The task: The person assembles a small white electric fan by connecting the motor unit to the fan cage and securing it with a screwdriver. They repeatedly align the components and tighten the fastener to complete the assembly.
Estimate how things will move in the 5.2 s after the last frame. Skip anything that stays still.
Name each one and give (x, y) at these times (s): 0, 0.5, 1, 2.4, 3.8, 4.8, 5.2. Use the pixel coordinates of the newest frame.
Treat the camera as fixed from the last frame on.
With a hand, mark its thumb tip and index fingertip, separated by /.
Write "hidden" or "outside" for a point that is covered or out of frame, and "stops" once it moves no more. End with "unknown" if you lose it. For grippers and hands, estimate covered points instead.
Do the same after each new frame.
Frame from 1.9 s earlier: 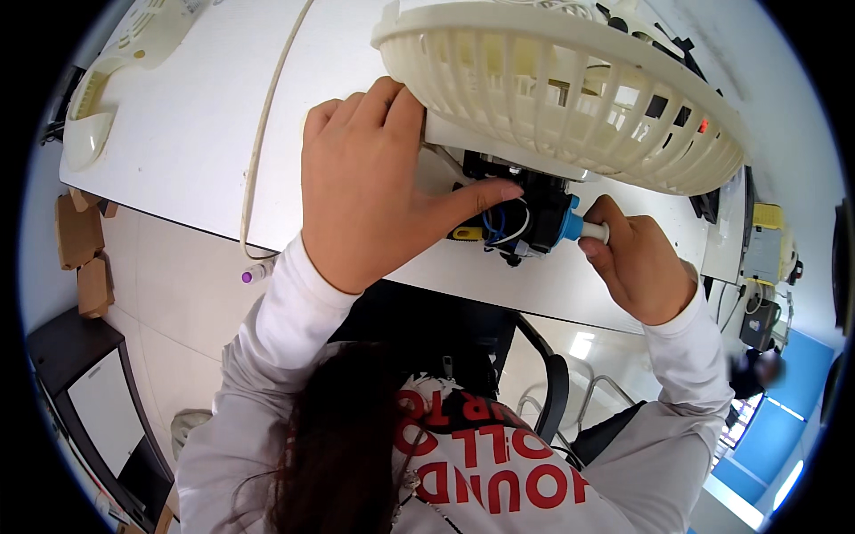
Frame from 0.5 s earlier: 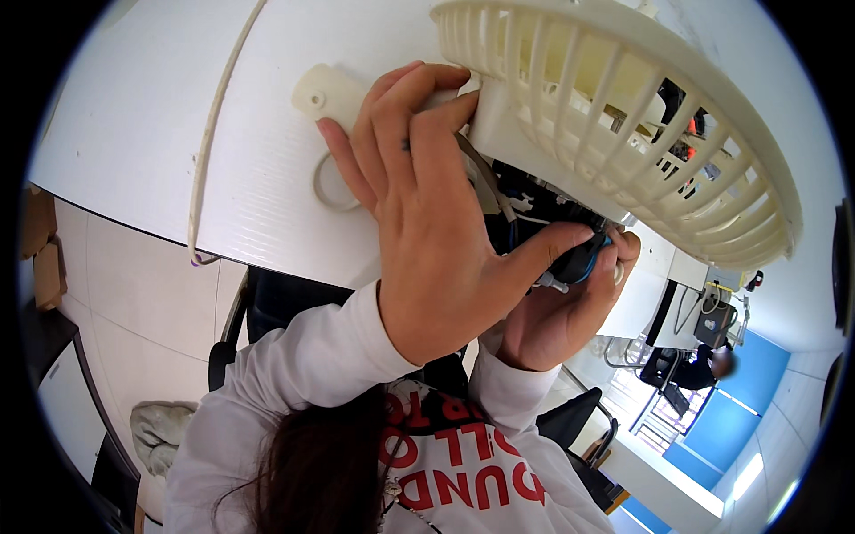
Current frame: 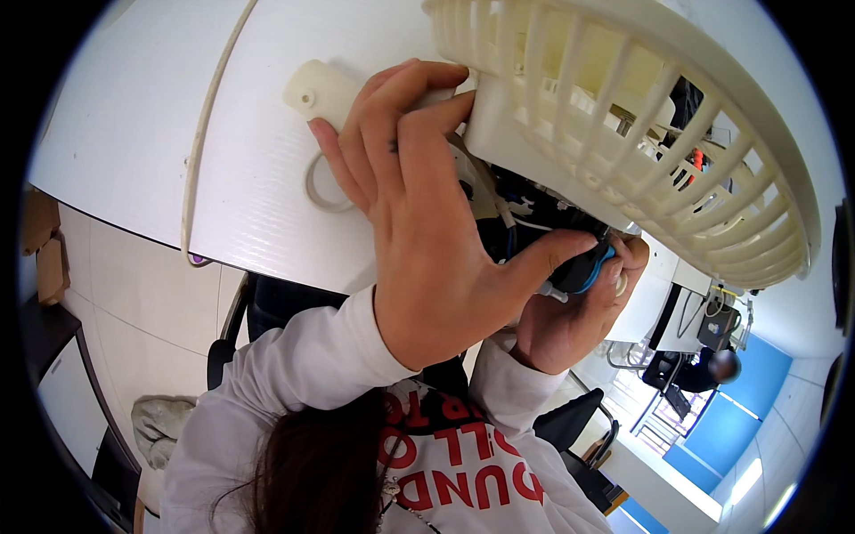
white fan cage with black motor: (608, 150) (607, 148) (616, 140) (599, 139) (563, 142) stops
blue gearbox cover with white knob: (603, 260) (606, 256) (611, 251) (581, 248) (544, 250) (563, 257) (565, 257)
left hand: (550, 233)/(481, 98) (557, 233)/(484, 89) (573, 222)/(488, 88) (528, 203)/(467, 82) (526, 218)/(423, 64) (517, 210)/(431, 80) (508, 207)/(437, 72)
right hand: (621, 272)/(612, 235) (619, 257)/(614, 236) (607, 260)/(610, 231) (543, 287)/(582, 237) (516, 293)/(560, 215) (564, 246)/(568, 239) (566, 253)/(576, 235)

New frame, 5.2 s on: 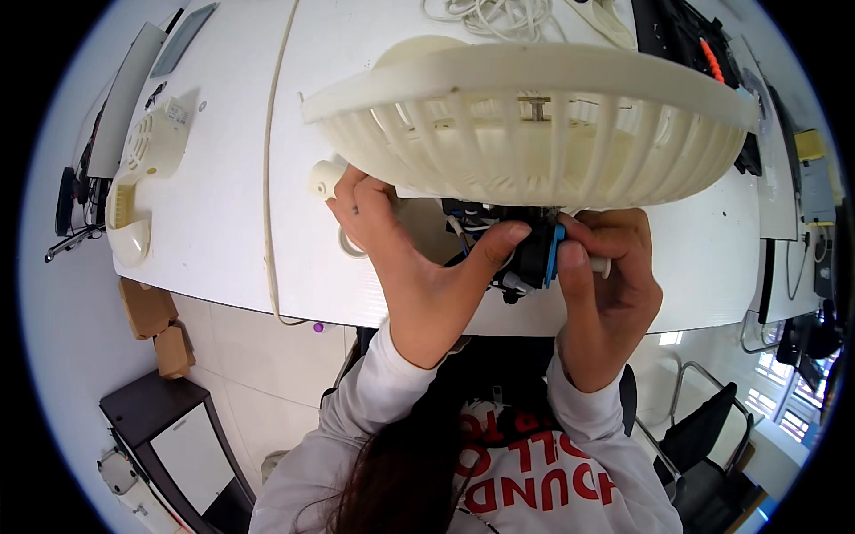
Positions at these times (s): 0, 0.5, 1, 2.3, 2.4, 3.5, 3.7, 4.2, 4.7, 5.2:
white fan cage with black motor: (528, 144) (534, 131) (522, 119) (435, 84) (431, 80) (394, 12) (398, 9) (404, 2) (395, 69) (404, 92)
blue gearbox cover with white knob: (556, 254) (572, 243) (559, 231) (485, 215) (479, 210) (331, 76) (319, 58) (322, 16) (333, 1) outside
left hand: (505, 225)/(390, 150) (520, 216)/(406, 141) (517, 205)/(398, 143) (475, 284)/(335, 169) (477, 276)/(333, 165) (398, 165)/(273, 105) (357, 137)/(269, 96) (327, 83)/(263, 59) (316, 59)/(281, 54) (332, 26)/(312, 57)
right hand: (556, 249)/(561, 229) (548, 286)/(565, 220) (558, 266)/(558, 198) (515, 257)/(519, 198) (513, 256)/(517, 196) (399, 160)/(382, 81) (408, 116)/(367, 63) (402, 57)/(386, 33) (401, 33)/(396, 17) (415, 34)/(402, 19)

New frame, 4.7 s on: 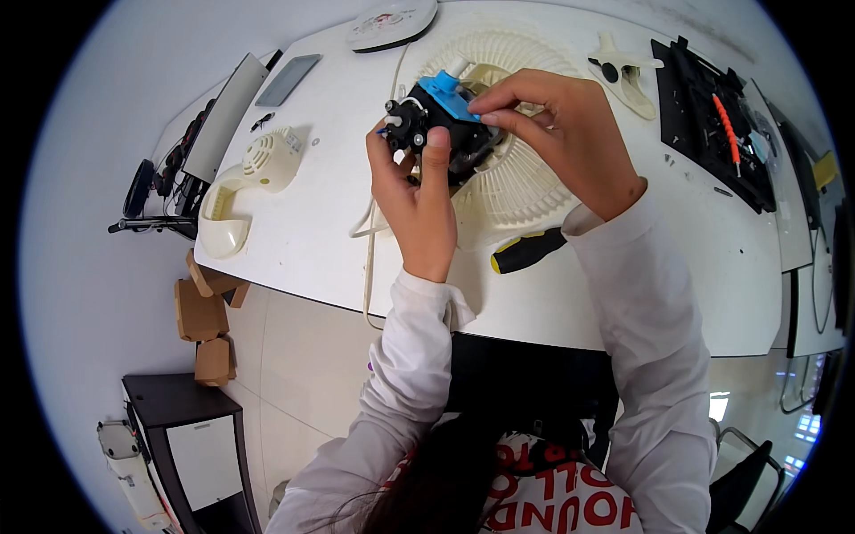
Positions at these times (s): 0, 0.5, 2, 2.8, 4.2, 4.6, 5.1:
white fan cage with black motor: (484, 140) (488, 156) (503, 168) (498, 175) (504, 168) stops
blue gearbox cover with white knob: (449, 91) (460, 90) (495, 93) (499, 95) (527, 82) (522, 82) (517, 87)
left hand: (440, 127)/(408, 117) (448, 107)/(427, 124) (493, 135)/(444, 118) (492, 139)/(449, 130) (502, 133)/(459, 122) stops
right hand: (489, 117)/(486, 107) (495, 117)/(487, 106) (522, 124)/(511, 110) (544, 142)/(514, 116) (539, 114)/(530, 100) (537, 115)/(527, 103) (533, 126)/(522, 112)

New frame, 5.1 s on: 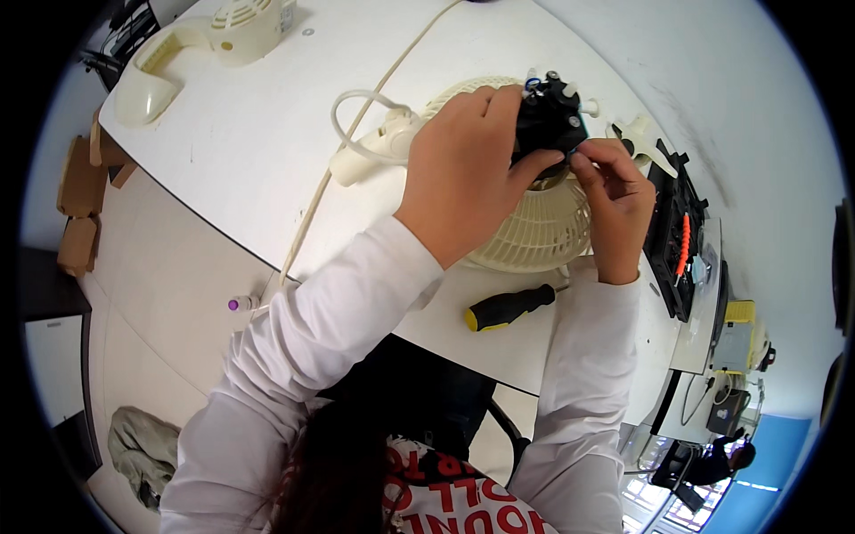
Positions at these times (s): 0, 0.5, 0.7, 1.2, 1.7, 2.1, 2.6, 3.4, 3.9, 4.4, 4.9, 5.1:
white fan cage with black motor: (532, 184) (530, 182) (531, 176) (537, 173) (540, 168) stops
blue gearbox cover with white knob: (584, 120) (565, 111) (559, 108) (543, 102) (558, 109) stops
left hand: (546, 154)/(514, 115) (539, 155)/(501, 102) (536, 151)/(496, 109) (531, 152)/(543, 63) (576, 59)/(552, 90) (562, 68)/(541, 83) (563, 67)/(534, 81) (566, 60)/(532, 81) (569, 66)/(528, 81) (564, 64)/(522, 79) (557, 62)/(527, 83) (557, 65)/(528, 80)
right hand: (571, 161)/(572, 143) (540, 182)/(563, 143) (513, 190)/(562, 143) (501, 153)/(546, 143) (506, 153)/(548, 144) (506, 157)/(549, 147) (511, 157)/(555, 146) (509, 152)/(556, 140) (513, 159)/(561, 154) (513, 158)/(564, 153) (509, 165)/(576, 106) (511, 162)/(585, 105)

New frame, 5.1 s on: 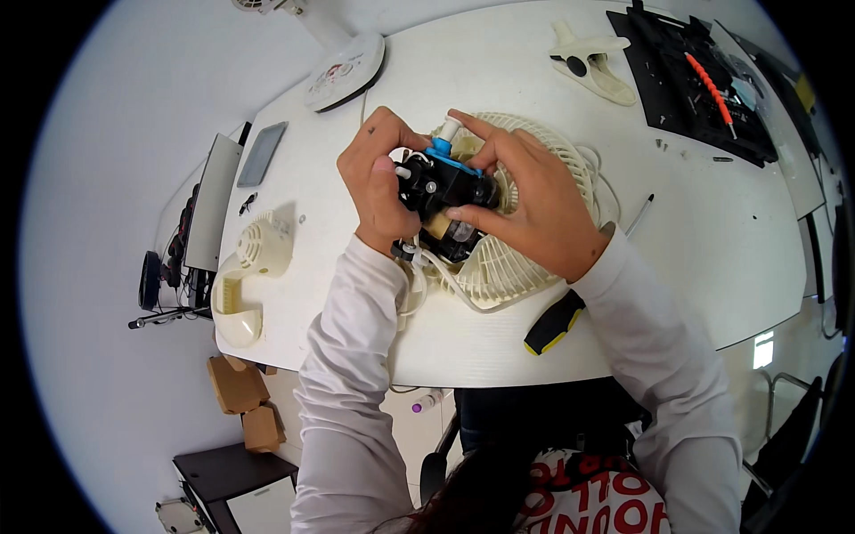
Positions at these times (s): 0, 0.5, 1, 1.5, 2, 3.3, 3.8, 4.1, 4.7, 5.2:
white fan cage with black motor: (481, 200) (485, 199) (484, 200) (480, 206) (492, 202) (543, 200) (569, 205) (584, 211) (557, 212) (552, 212)
blue gearbox cover with white knob: (442, 150) (442, 151) (441, 148) (454, 129) (465, 133) (477, 141) (481, 142) (478, 147) (480, 141) (475, 145)
left hand: (386, 152)/(416, 147) (370, 143)/(418, 149) (394, 194)/(421, 143) (442, 196)/(428, 133) (481, 209)/(446, 150) (491, 190)/(480, 163) (492, 185)/(485, 166) (490, 189)/(483, 173) (489, 180)/(476, 149) (487, 185)/(478, 163)
right hand: (459, 217)/(460, 119) (460, 218)/(468, 135) (460, 215)/(481, 173) (483, 184)/(492, 129) (518, 174)/(517, 133) (602, 170)/(628, 110) (646, 153)/(664, 125) (663, 148)/(689, 131) (615, 162)/(634, 127) (610, 170)/(629, 130)

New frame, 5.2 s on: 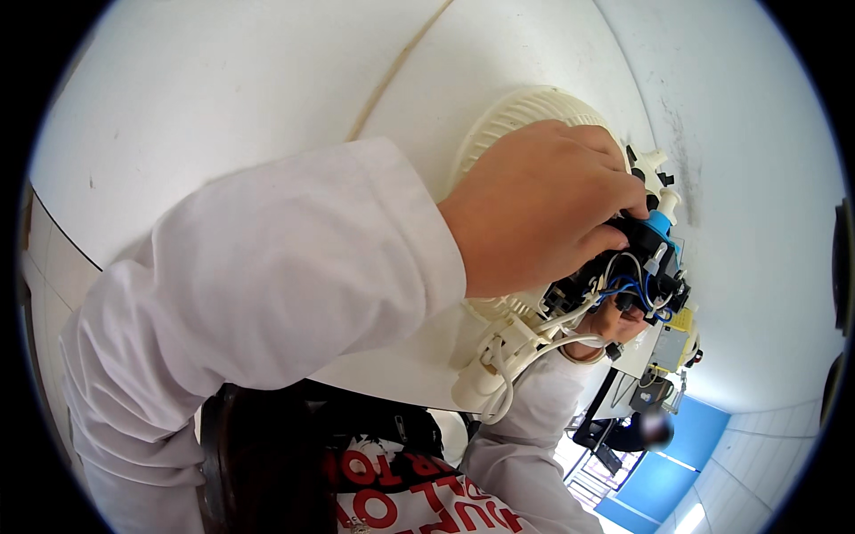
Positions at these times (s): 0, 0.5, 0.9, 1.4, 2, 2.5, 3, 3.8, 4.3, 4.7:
white fan cage with black motor: (568, 270) (570, 265) (578, 262) (574, 256) (575, 255) (563, 248) (566, 255) (572, 269) (578, 273) (575, 278)
left hand: (616, 243)/(627, 219) (607, 239)/(620, 215) (614, 240)/(641, 222) (595, 234)/(647, 225) (587, 236)/(649, 206) (587, 235)/(618, 212) (596, 235)/(613, 211) (609, 247)/(609, 214) stops
right hand: (615, 283)/(641, 272) (614, 279)/(644, 268) (619, 274)/(678, 240) (620, 291)/(664, 242) (626, 304)/(656, 244) (616, 295)/(657, 242) (628, 288)/(664, 223) (641, 309)/(672, 231) (641, 308)/(675, 230) (626, 293)/(674, 237)

